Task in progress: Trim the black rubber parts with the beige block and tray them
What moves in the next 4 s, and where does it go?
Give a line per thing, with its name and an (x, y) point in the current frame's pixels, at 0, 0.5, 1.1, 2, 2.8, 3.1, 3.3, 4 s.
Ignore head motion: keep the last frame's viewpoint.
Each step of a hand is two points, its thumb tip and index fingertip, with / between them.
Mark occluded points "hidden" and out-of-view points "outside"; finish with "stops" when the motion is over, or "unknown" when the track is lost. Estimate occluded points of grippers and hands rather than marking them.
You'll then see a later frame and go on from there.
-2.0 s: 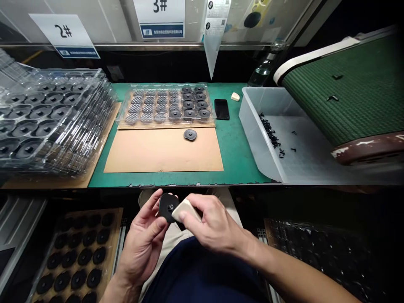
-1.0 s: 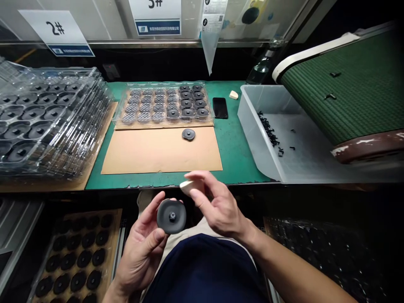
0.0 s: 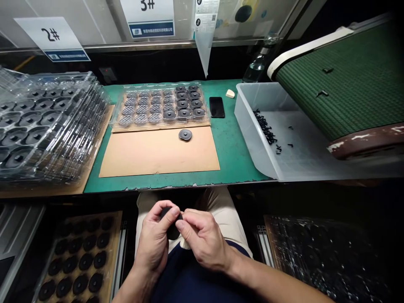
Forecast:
black rubber disc: (172, 224) (177, 212) (152, 167) (169, 105) stops
black rubber disc: (185, 135) (185, 135) (185, 135) (185, 135) (181, 163) (179, 207) (176, 220) (150, 234)
beige trimming block: (185, 242) (196, 219) (231, 158) (230, 157) (230, 157) (202, 191) (198, 196) (172, 219)
left hand: (178, 207)/(174, 209) (170, 209)/(173, 210) (152, 160)/(146, 158) (176, 96)/(173, 97) (188, 152)/(186, 152) (173, 199)/(178, 200) (167, 218)/(173, 212) (139, 249)/(140, 215)
right hand: (178, 221)/(193, 236) (192, 198)/(189, 216) (230, 156)/(228, 150) (230, 155)/(227, 149) (233, 157)/(226, 153) (196, 203)/(192, 197) (180, 219)/(188, 233) (170, 222)/(167, 202)

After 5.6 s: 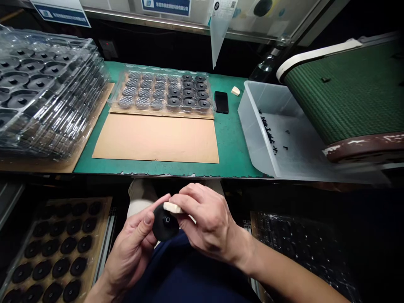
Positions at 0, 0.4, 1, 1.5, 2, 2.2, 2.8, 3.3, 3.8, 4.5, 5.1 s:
black rubber disc: (165, 222) (164, 222) (162, 234) (163, 234) (161, 214) (161, 237) (154, 206) (161, 224) (160, 221) (161, 216) (171, 213)
beige trimming block: (174, 208) (175, 211) (168, 225) (164, 226) (174, 203) (162, 229) (167, 214) (166, 212) (177, 239) (180, 238) (187, 229)
left hand: (154, 209)/(164, 197) (152, 207)/(165, 199) (155, 209)/(171, 203) (156, 209)/(172, 217) (152, 209)/(157, 193) (156, 213)/(171, 220) (156, 221)/(140, 193) (153, 227)/(159, 203) (153, 212)/(159, 198) (177, 210)/(168, 202) (170, 216)/(171, 193)
right hand: (180, 211)/(172, 210) (178, 216)/(175, 217) (175, 220)/(164, 218) (173, 224)/(160, 221) (175, 208)/(177, 215) (172, 226)/(161, 226) (165, 215)/(177, 224) (169, 215)/(167, 214) (170, 220)/(179, 234) (178, 213)/(179, 237) (182, 204)/(184, 228)

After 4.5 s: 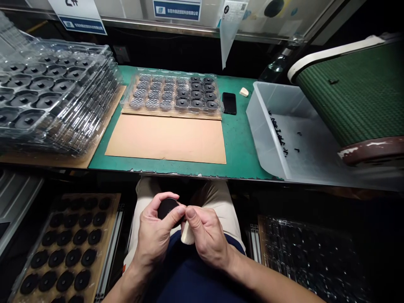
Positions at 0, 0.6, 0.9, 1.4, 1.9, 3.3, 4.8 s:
black rubber disc: (169, 211) (178, 209) (174, 210) (197, 216) (204, 215) stops
beige trimming block: (187, 233) (195, 226) (191, 230) (216, 227) (228, 226) (227, 223) (232, 212)
left hand: (185, 206)/(176, 198) (178, 212)/(178, 190) (187, 207)/(180, 194) (199, 204)/(197, 199) (198, 219)/(195, 203) (206, 223)/(197, 204) (203, 228)/(194, 202)
right hand: (186, 209)/(187, 233) (190, 201)/(191, 224) (190, 207)/(188, 231) (206, 206)/(209, 227) (217, 201)/(218, 226) (220, 200)/(213, 218) (233, 216)/(223, 205)

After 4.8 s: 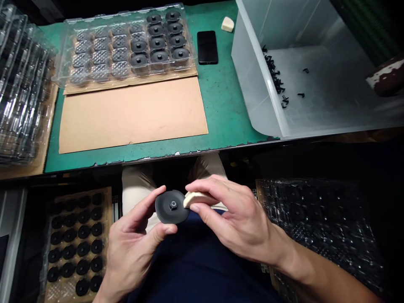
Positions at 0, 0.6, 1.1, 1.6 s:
beige trimming block: (199, 199) (197, 204) (193, 202) (205, 192)
right hand: (201, 204)/(187, 193) (196, 208)/(184, 195) (193, 208)/(182, 195) (198, 177)/(196, 184)

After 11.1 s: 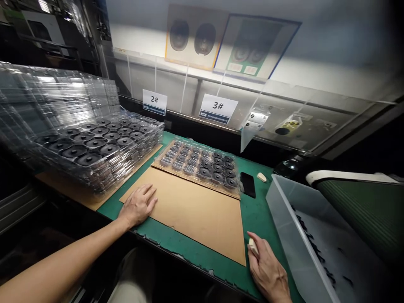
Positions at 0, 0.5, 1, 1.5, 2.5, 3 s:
right hand: (253, 246)/(249, 234) (257, 255)/(249, 236) stops

